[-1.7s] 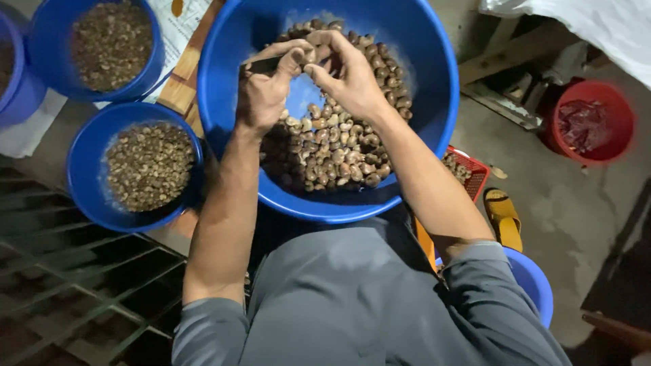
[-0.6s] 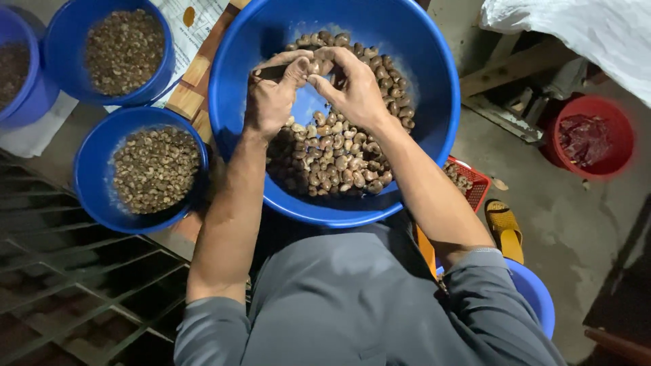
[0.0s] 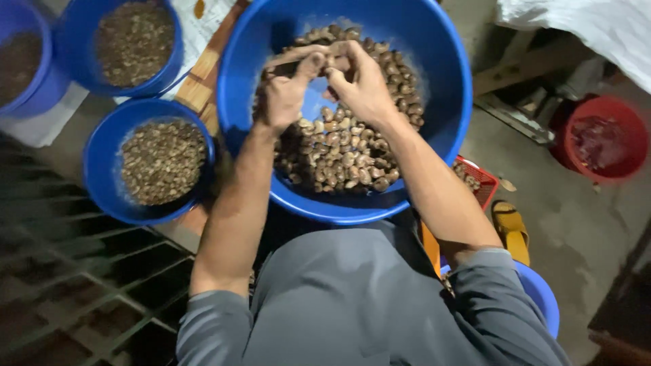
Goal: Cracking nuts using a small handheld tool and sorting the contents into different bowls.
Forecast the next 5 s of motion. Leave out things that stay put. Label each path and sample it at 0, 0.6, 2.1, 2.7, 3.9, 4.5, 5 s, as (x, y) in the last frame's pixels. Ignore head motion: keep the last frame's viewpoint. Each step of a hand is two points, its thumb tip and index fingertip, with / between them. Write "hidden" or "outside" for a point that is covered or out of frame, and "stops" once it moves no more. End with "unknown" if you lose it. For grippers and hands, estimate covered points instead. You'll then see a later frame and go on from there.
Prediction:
small flat knife: (286, 69) (283, 67) (296, 66) (303, 72) (279, 66) stops
left hand: (321, 56)/(327, 52) (319, 55)/(329, 43) (319, 57)/(323, 52) (317, 63)/(321, 54) (312, 51)/(320, 43) (312, 53)/(321, 46) (307, 49)/(316, 41)
right hand: (332, 71)/(327, 58) (340, 63)/(325, 48) (500, 176)/(509, 181) (347, 58)/(348, 47) (315, 57)/(317, 33) (316, 67)/(319, 29) (316, 64)/(313, 33)

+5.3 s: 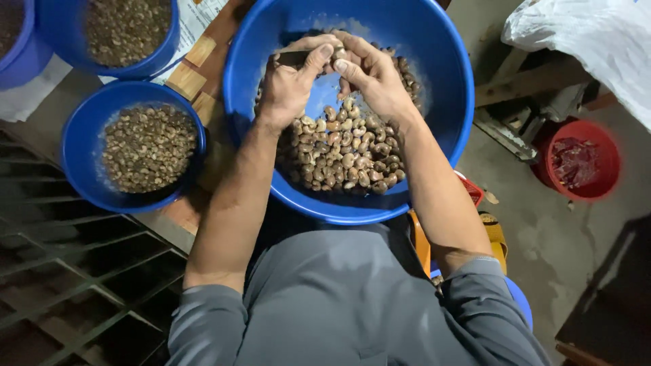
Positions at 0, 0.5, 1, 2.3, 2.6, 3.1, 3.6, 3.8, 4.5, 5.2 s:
small flat knife: (293, 58) (297, 60) (297, 60) (290, 55) (294, 56) (293, 55) (291, 59) (300, 57) (306, 60) (307, 68)
small handful of cashews: (339, 54) (342, 59) (340, 58) (339, 48) (346, 47) (345, 46) (454, 93) (476, 205) hidden hidden
right hand: (336, 65)/(332, 35) (332, 66)/(334, 48) (337, 63)/(338, 41) (338, 61)/(336, 39) (339, 61)/(344, 39) (340, 57)/(340, 36) (450, 109)/(447, 82) (477, 211)/(466, 196) (485, 275)/(490, 274) (346, 58)/(349, 43)

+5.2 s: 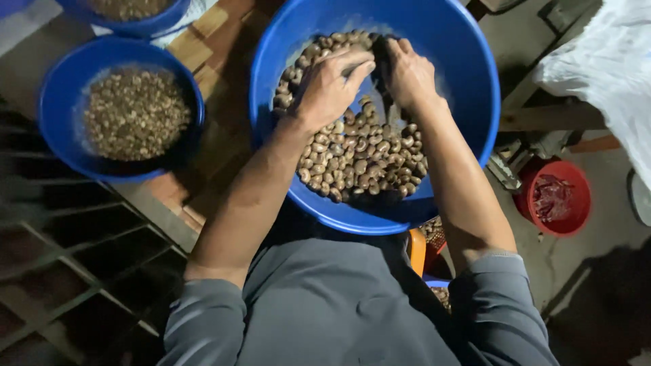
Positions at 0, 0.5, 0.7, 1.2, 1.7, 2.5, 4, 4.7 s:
small flat knife: (350, 70) (352, 68) (353, 68) (343, 61) (345, 63) (349, 61) (350, 59) (346, 56)
left hand: (370, 65)/(375, 57) (370, 64)/(375, 58) (371, 64)/(372, 56) (377, 51)/(383, 43) (379, 55)/(384, 45) (387, 57)/(396, 51) (394, 53)/(394, 50) (389, 52)/(389, 49)
right hand: (381, 65)/(387, 50) (391, 76)/(393, 60) (388, 78)/(386, 65) (384, 58)/(384, 46) (384, 64)/(386, 48) (392, 62)/(386, 42) (381, 69)/(384, 48) (383, 70)/(386, 57)

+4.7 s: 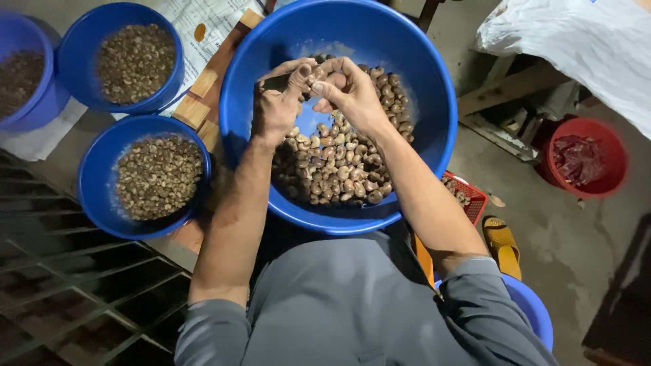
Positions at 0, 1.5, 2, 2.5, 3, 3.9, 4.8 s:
small flat knife: (276, 82) (276, 84) (276, 85) (280, 84) (285, 85) (292, 91) (277, 89)
small handful of cashews: (319, 76) (320, 75) (336, 67) (468, 214) hidden hidden hidden
left hand: (307, 68)/(315, 66) (306, 71)/(315, 64) (303, 72)/(309, 65) (301, 73)/(309, 67) (308, 74)/(313, 71) (304, 82)/(309, 71) (301, 75)/(307, 65)
right hand: (314, 84)/(318, 73) (319, 78)/(317, 65) (339, 72)/(337, 58) (474, 207)/(471, 203) (455, 298)/(455, 289) (322, 86)/(323, 77) (320, 78)/(318, 64)

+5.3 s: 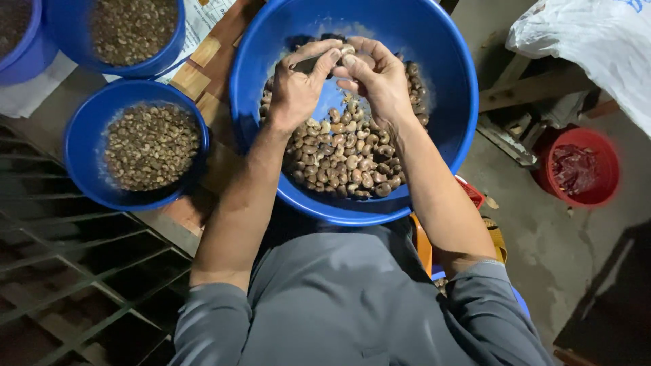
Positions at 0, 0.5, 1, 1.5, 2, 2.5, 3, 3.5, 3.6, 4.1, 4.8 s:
small flat knife: (305, 64) (307, 66) (305, 63) (304, 64) (306, 65) (304, 65) (301, 64) (302, 65) (300, 64) (300, 60) (237, 91)
left hand: (336, 54)/(341, 43) (340, 55)/(346, 50) (339, 54)/(345, 49) (336, 54)/(343, 50) (338, 56)/(344, 51) (337, 57)/(344, 53) (335, 53)/(344, 45) (338, 53)/(349, 47) (336, 50)/(346, 45) (333, 46)/(342, 44) (267, 67)/(270, 61)
right hand: (345, 59)/(348, 43) (336, 65)/(355, 70) (337, 65)/(349, 62) (337, 66)/(353, 71) (336, 66)/(347, 65) (337, 67)/(345, 59) (351, 54)/(340, 55) (359, 52)/(343, 41) (356, 54)/(342, 41) (348, 59)/(341, 48) (480, 230)/(473, 237)

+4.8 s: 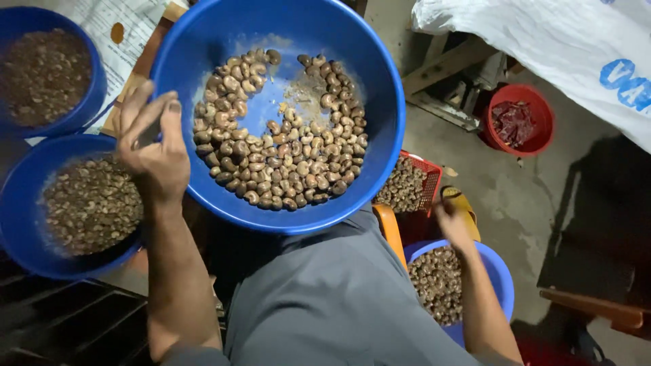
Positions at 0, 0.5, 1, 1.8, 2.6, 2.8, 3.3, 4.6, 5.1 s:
large blue basin of cashews: (277, 107) (284, 112) (281, 114) (284, 116) (283, 110) (285, 112) (285, 118) (289, 124) (262, 101)
small flat knife: (150, 133) (162, 147) (146, 155) (131, 155) (126, 147) (129, 153) (129, 155) (134, 150) (123, 131)
left hand: (174, 103)/(178, 95) (186, 126)/(188, 125) (170, 134)/(173, 130) (157, 127)/(167, 122) (151, 120)/(161, 118) (160, 124)/(166, 123) (164, 132)/(170, 132) (165, 131)/(175, 133) (152, 117)/(157, 119)
right hand: (437, 204)/(434, 212) (423, 263)/(430, 261) (411, 127)/(407, 113) (374, 127)/(385, 106) (382, 128)/(391, 111) (380, 129)/(388, 113) (379, 129)/(386, 118) (379, 138)/(394, 121) (351, 86)/(361, 74)

